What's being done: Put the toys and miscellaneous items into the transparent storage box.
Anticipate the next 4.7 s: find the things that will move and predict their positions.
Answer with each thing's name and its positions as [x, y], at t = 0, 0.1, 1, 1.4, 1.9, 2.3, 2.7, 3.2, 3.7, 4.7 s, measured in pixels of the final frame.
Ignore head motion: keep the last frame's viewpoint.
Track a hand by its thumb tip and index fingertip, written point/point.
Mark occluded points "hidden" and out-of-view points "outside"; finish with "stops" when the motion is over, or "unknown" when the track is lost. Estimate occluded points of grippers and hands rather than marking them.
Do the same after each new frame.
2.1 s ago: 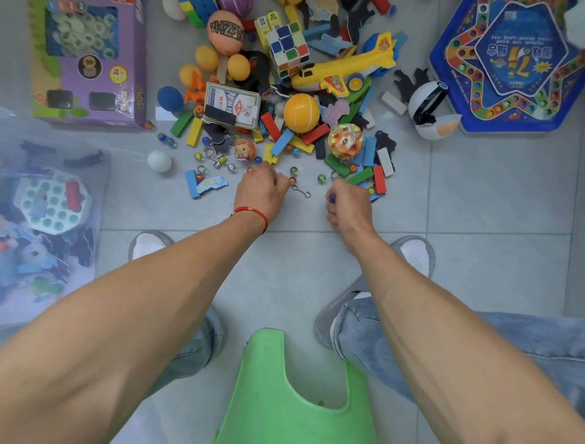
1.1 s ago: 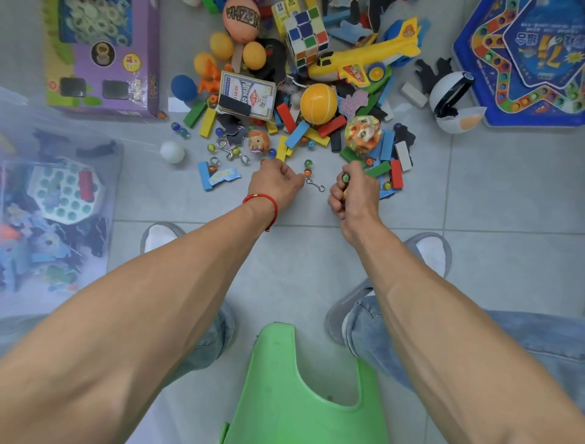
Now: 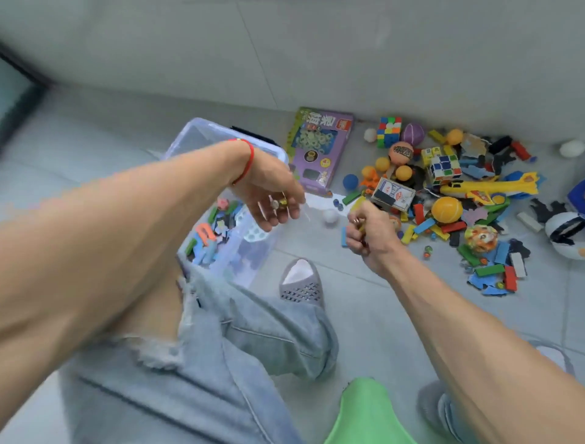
small doll head: [392, 223] [392, 223] [392, 223] [392, 223] [392, 223] [392, 223] [393, 222] [421, 232] [414, 234] [403, 237]
blue wooden block: [345, 237] [345, 237] [345, 237] [345, 237] [345, 237] [343, 236] [335, 227] [359, 249] [364, 240] [339, 231]
metal ring puzzle: [274, 205] [220, 186] hidden hidden hidden hidden hidden hidden hidden hidden
left hand: [302, 201]/[293, 216] [249, 175]/[244, 196] [266, 195]/[276, 198] [300, 231]/[304, 216] [325, 227]/[328, 221] [347, 237]/[337, 225] [338, 230]/[327, 225] [365, 251]/[364, 246] [366, 241]/[363, 237] [347, 230]/[346, 236]
right hand: [354, 215]/[359, 219] [297, 185]/[302, 189] [348, 139]/[359, 148] [385, 206]/[381, 203] [363, 249]/[361, 238] [374, 230]/[370, 227] [390, 225]/[393, 211] [415, 224]/[410, 223] [392, 241]/[394, 235] [382, 231]/[382, 227]

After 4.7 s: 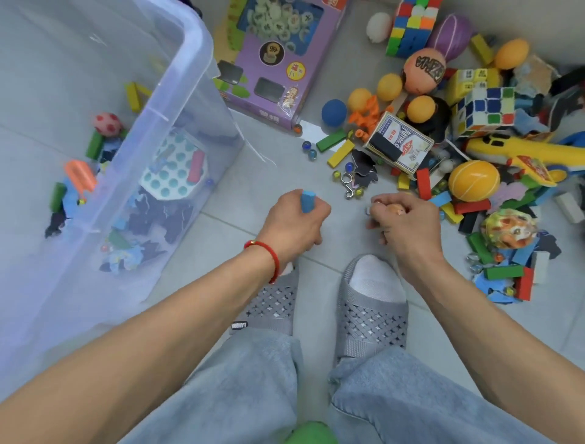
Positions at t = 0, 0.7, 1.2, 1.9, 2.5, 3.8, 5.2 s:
white ping-pong ball: hidden [139, 183] [38, 228] stops
small doll head: [396, 211] [121, 164] [155, 102] stops
metal ring puzzle: [348, 185] [348, 185] [348, 185] [348, 188] [340, 181] [313, 198] hidden
left hand: [322, 203]/[320, 213] outside [305, 184]/[315, 169] [349, 203]/[354, 162] [325, 187]/[329, 177] [283, 194]/[292, 192] [287, 176]/[302, 149]
right hand: [374, 205]/[374, 199] outside [364, 158]/[364, 163] [365, 201]/[362, 166] [367, 193]/[365, 176] [323, 258]/[319, 251] [368, 144]/[358, 142]

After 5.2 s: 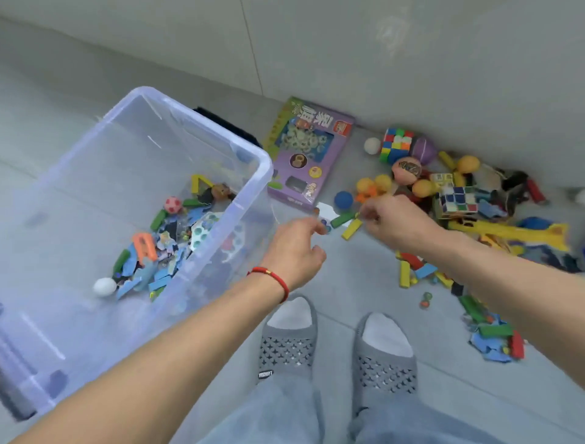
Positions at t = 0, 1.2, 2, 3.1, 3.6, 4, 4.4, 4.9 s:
green wooden block: [342, 220] [364, 255] [370, 214] hidden hidden hidden hidden hidden
yellow wooden block: [352, 229] [357, 259] [366, 229] hidden hidden hidden hidden hidden
black wooden block: [382, 219] [382, 219] [351, 207] hidden hidden hidden hidden hidden
blue wooden block: [425, 270] [425, 270] [425, 270] [425, 270] [425, 270] [425, 270] [430, 268] [479, 309]
yellow wooden block: hidden hidden hidden hidden [441, 276] [441, 276] [451, 294] [467, 322]
left hand: [314, 245]/[323, 227] [333, 241]/[334, 231] [320, 241]/[325, 237] [361, 287]/[374, 287] [400, 287]/[394, 271] [418, 281]/[395, 263] [396, 280]/[387, 270] [385, 270]/[407, 257]
right hand: [370, 223]/[363, 222] [358, 260]/[359, 252] [348, 198]/[336, 199] [464, 279]/[456, 283] [417, 298]/[425, 295] [454, 284]/[450, 293] [419, 266]/[430, 288] [471, 322]/[469, 329]

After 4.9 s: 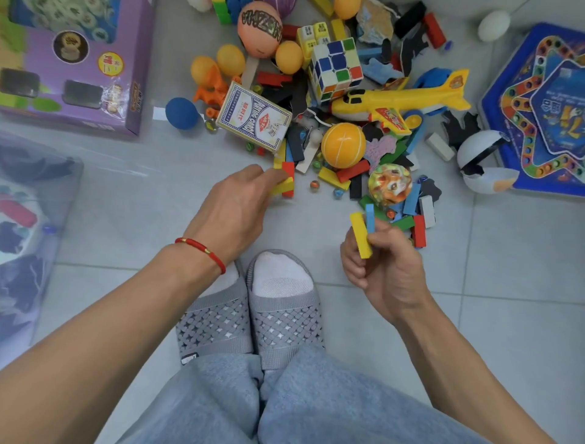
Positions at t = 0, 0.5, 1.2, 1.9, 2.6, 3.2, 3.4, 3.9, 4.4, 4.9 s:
blue ball: [181, 113] [181, 113] [181, 113] [181, 113] [181, 113] [181, 113] [191, 113] [185, 104] [158, 132] [121, 170]
orange toy figure: [211, 92] [211, 92] [211, 92] [211, 92] [211, 92] [211, 92] [211, 92] [211, 92] [235, 109] [230, 87]
playing card box: [254, 116] [254, 116] [254, 116] [254, 116] [254, 116] [254, 116] [241, 114] [314, 81] [263, 165] [267, 153]
yellow wooden block: [283, 186] [279, 173] [261, 192] outside hidden hidden hidden hidden hidden hidden
red wooden block: [288, 178] [288, 173] [274, 186] [41, 261] hidden hidden hidden hidden hidden hidden
blue wooden block: [370, 218] [357, 205] [336, 207] [217, 225] hidden hidden hidden hidden hidden hidden
yellow wooden block: [361, 235] hidden hidden [250, 236] hidden hidden hidden hidden hidden hidden
red wooden block: hidden hidden hidden hidden hidden hidden hidden [254, 132] [235, 120] [212, 105]
orange ping-pong ball: [205, 70] [205, 70] [205, 70] [205, 70] [205, 70] [205, 70] [205, 70] [178, 41] outside outside
left hand: [260, 196]/[284, 170] [290, 177]/[268, 170] [280, 196]/[281, 210] [1, 281]/[50, 237] unknown
right hand: [362, 239]/[362, 247] [338, 186]/[340, 198] [328, 196]/[333, 187] [170, 210]/[167, 206] unknown

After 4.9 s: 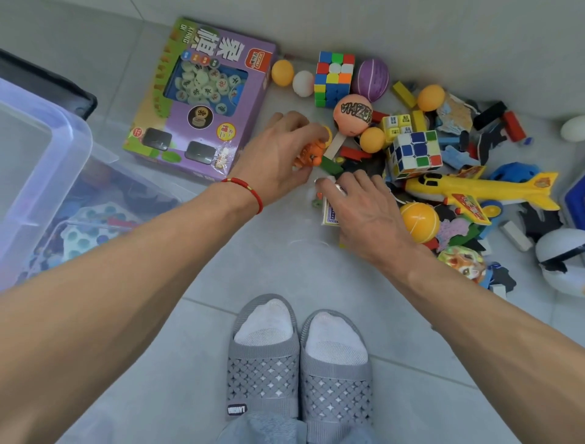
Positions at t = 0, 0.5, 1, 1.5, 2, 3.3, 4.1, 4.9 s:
blue ball: [221, 222] [175, 271] outside hidden hidden [63, 335] [63, 335] hidden
orange toy figure: [312, 154] [211, 204] [105, 275] [11, 338] stops
playing card box: [330, 211] [335, 185] [6, 216] [23, 260] stops
red wooden block: [315, 180] [302, 167] outside [16, 241] [76, 257] stops
yellow wooden block: [348, 228] [348, 228] [348, 228] [348, 228] hidden hidden hidden [305, 243]
left hand: [308, 165]/[322, 136] [112, 211]/[176, 224] unknown
right hand: [351, 220]/[326, 182] [278, 152]/[266, 137] unknown

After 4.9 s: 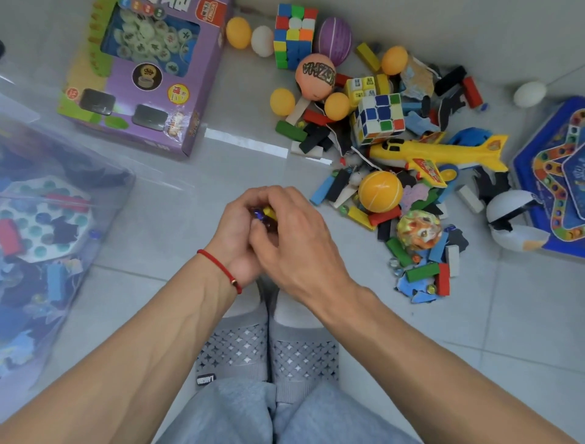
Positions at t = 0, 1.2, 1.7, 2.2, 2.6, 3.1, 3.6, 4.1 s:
multicolored patterned ball: [419, 230] [419, 230] [419, 230] [419, 229] [381, 254] [356, 267] [350, 265] hidden
white wooden block: [452, 260] [452, 260] [452, 260] [452, 260] [452, 260] [451, 258] [454, 249] [487, 306]
black puzzle piece: [457, 240] [457, 240] [457, 240] [457, 240] [457, 240] [457, 240] [464, 240] [498, 296]

